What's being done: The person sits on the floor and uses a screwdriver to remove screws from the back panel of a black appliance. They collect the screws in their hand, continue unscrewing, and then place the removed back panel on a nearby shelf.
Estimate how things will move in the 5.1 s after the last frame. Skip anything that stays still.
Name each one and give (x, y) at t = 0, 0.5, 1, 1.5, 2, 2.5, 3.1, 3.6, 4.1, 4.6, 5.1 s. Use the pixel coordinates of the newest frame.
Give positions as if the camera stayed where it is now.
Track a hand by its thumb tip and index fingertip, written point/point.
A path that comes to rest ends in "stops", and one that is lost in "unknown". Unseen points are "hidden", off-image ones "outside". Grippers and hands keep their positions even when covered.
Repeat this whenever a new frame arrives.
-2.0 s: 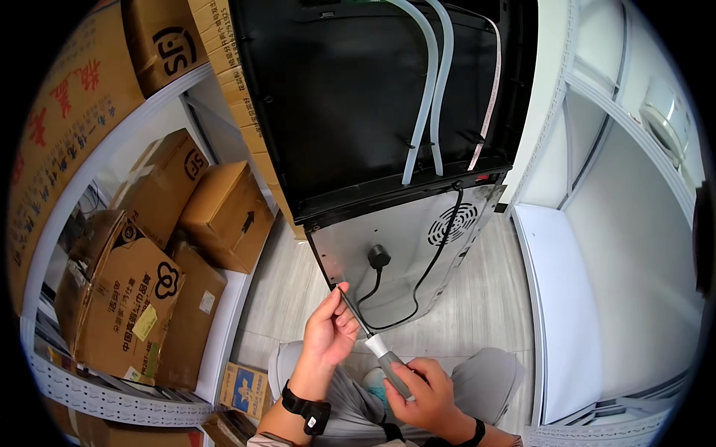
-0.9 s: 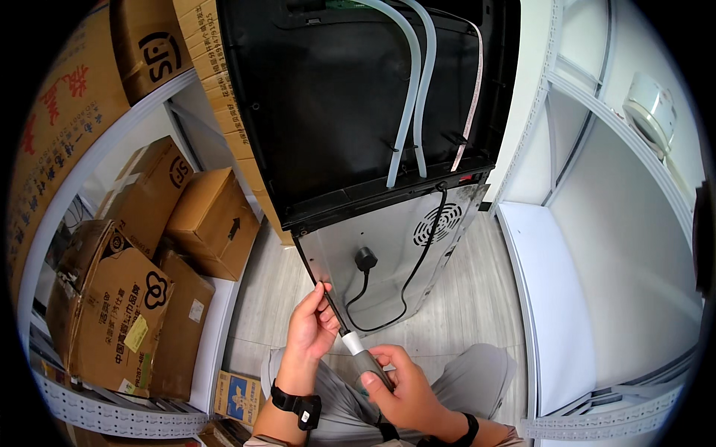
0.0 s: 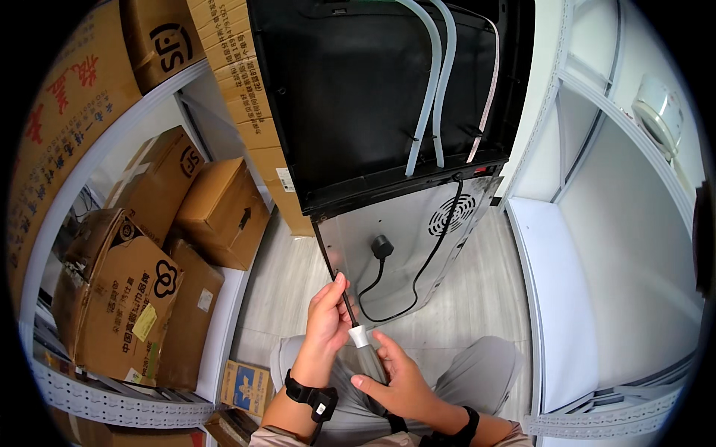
screwdriver with gray and white handle: (360, 339) (358, 338) (362, 335) (366, 335) (370, 335) (375, 332) (377, 329) (374, 329) stops
left hand: (337, 276)/(349, 287) (342, 283)/(355, 292) (336, 279)/(353, 276) (335, 271)/(349, 272) (331, 272)/(345, 276) (333, 271)/(348, 272) (331, 270)/(345, 272) (331, 271)/(344, 272) (331, 272)/(344, 271) (334, 275)/(351, 276) (337, 275)/(351, 282)
right hand: (363, 375)/(375, 332) (357, 377)/(357, 342) (362, 372)/(370, 336) (369, 370)/(372, 336) (376, 369)/(378, 337) (381, 366)/(385, 332) (387, 365)/(387, 330) (382, 361)/(384, 328) (382, 360)/(383, 328) (384, 354)/(372, 334) (383, 357)/(385, 329)

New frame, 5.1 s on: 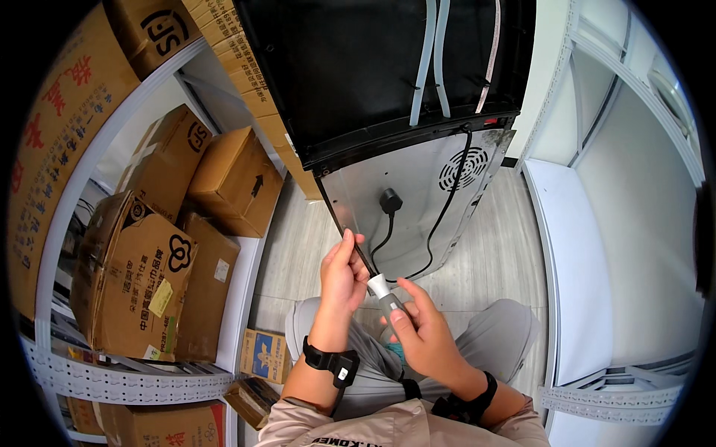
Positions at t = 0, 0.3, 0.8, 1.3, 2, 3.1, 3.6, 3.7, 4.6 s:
screwdriver with gray and white handle: (380, 288) (372, 292) (374, 288) (374, 289) (372, 289) (449, 290) (483, 279) (484, 280) (478, 288)
left hand: (347, 233)/(361, 240) (347, 238)/(364, 246) (343, 236)/(358, 247) (349, 235)/(360, 245) (340, 226)/(355, 226) (409, 259)/(416, 244) (469, 248)/(469, 240) (472, 251)/(473, 243) (433, 229)/(454, 240)
right hand: (393, 317)/(396, 289) (383, 323)/(382, 294) (390, 312)/(381, 289) (383, 322)/(388, 289) (389, 314)/(383, 294) (458, 322)/(461, 295) (486, 307)/(490, 284) (485, 306)/(491, 286) (482, 316)/(486, 293)

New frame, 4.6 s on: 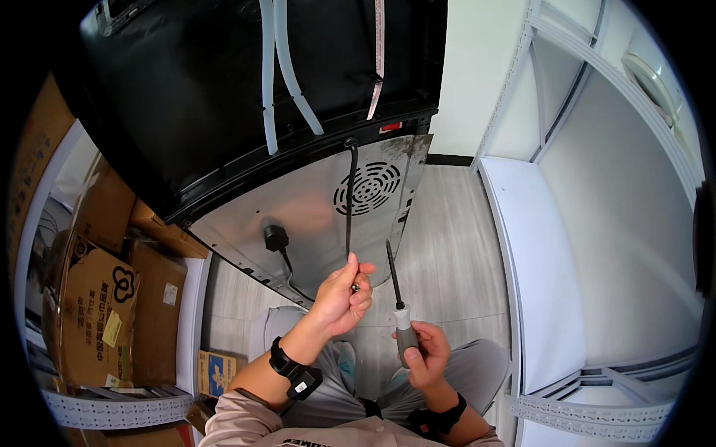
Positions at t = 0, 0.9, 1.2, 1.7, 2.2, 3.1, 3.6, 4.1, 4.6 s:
screwdriver with gray and white handle: (403, 318) (392, 318) (391, 319) (388, 320) (376, 327) (390, 313) (445, 290) (437, 269) (438, 261)
left hand: (347, 255)/(372, 266) (353, 261)/(367, 266) (352, 260)/(359, 276) (329, 254)/(344, 267) (323, 252)/(335, 263) (347, 245)/(362, 244) (405, 214)/(421, 212) (402, 206)/(417, 204) (399, 199)/(415, 197)
right hand: (408, 350)/(413, 324) (399, 347)/(402, 322) (399, 348)/(403, 324) (397, 349)/(400, 324) (391, 354)/(389, 331) (396, 342)/(406, 320) (448, 327)/(464, 312) (435, 310)/(447, 303) (437, 299)/(449, 293)

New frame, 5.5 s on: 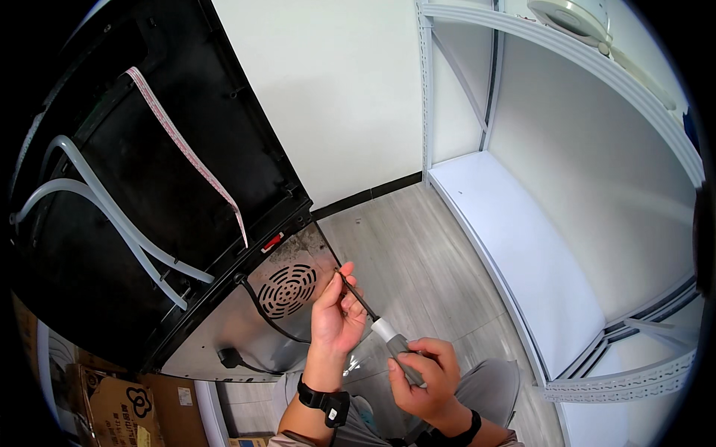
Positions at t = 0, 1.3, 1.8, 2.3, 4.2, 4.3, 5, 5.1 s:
screwdriver with gray and white handle: (384, 330) (385, 327) (386, 322) (387, 319) (385, 318) (385, 318) (391, 317) (391, 315)
left hand: (335, 275)/(348, 265) (333, 274)/(346, 268) (335, 275)/(351, 267) (342, 281)/(355, 271) (349, 282)/(360, 286) (349, 282)/(361, 285) (358, 287)/(367, 282) (357, 286)/(366, 281)
right hand: (395, 360)/(403, 357) (396, 358)/(407, 350) (406, 360)/(424, 333) (409, 349)/(426, 323) (408, 358)/(431, 324) (410, 356)/(431, 325) (413, 349)/(425, 326) (415, 351)/(427, 329)

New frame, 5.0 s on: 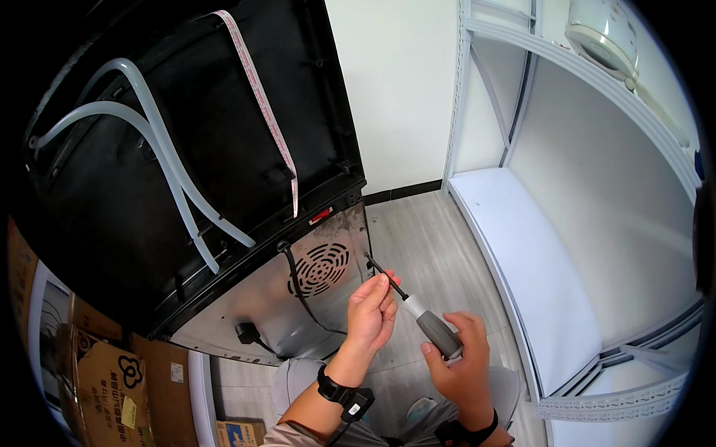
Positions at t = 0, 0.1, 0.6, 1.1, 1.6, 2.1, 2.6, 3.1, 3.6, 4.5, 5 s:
screwdriver with gray and white handle: (415, 307) (415, 306) (411, 308) (422, 313) (449, 323) (452, 337) (489, 345) (424, 368) (422, 364) (443, 351) (457, 345)
handful of small metal screws: hidden hidden (373, 284) (371, 281) (377, 309) (358, 322) (368, 323) (396, 337) (401, 335) (405, 343) (400, 339)
left hand: (382, 277)/(391, 273) (381, 276)/(390, 273) (364, 262)/(380, 253) (363, 257)/(379, 249) (374, 296)/(381, 278) (333, 301)/(357, 289) (337, 300)/(369, 293) (360, 310)/(406, 297) (371, 313)/(415, 299) (401, 320)/(415, 321) (420, 331)/(432, 335)
right hand: (432, 342)/(447, 320) (434, 343)/(449, 322) (435, 338)/(442, 325) (453, 337)/(456, 326) (493, 339)/(487, 333) (500, 346)/(492, 335) (547, 327)/(524, 327) (406, 355)/(413, 347) (409, 351)/(414, 347) (421, 338)/(426, 335) (432, 335)/(442, 330)

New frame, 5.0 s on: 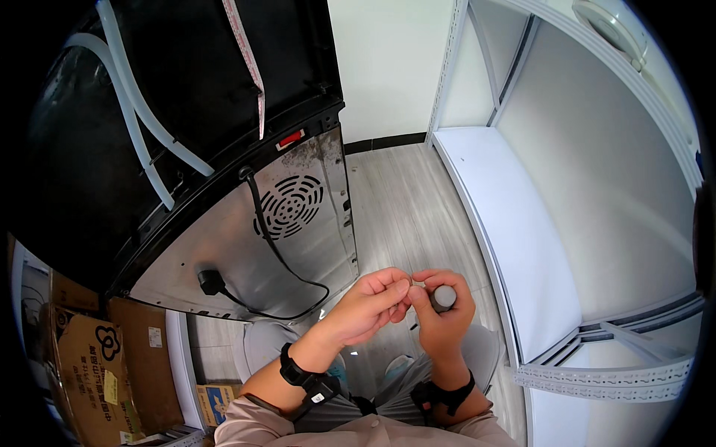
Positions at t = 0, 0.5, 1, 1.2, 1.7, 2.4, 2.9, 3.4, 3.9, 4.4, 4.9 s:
screwdriver with gray and white handle: (442, 298) (441, 310) (456, 308) (455, 309) (446, 304) (388, 303) (353, 320) (401, 289) (402, 256) (405, 243) (402, 244)
handful of small metal screws: (379, 290) (374, 286) (371, 282) (367, 280) (368, 277) (329, 261) (338, 250) (348, 238) (353, 215) stops
single small metal screw: (413, 283) (379, 260) (372, 251) (366, 248) (365, 252) (312, 232) (305, 229) (343, 195) (347, 173) (341, 170) (342, 170)
left hand: (401, 280)/(414, 287) (373, 258)/(380, 267) (365, 251)/(378, 256) (360, 248)/(372, 253) (355, 248)/(366, 250) (306, 235)/(318, 236) (299, 231)/(313, 232) (336, 200)/(351, 198) (339, 179)/(352, 175) stops
right hand: (415, 286)/(426, 281) (480, 311)/(489, 293) (520, 343)/(513, 320) (523, 336)/(514, 315) (513, 332)/(504, 307) (418, 347)/(442, 320) (356, 365)/(378, 357) (399, 340)/(439, 328) (405, 313)/(439, 290) (410, 298)/(450, 274) (411, 298)/(443, 274)

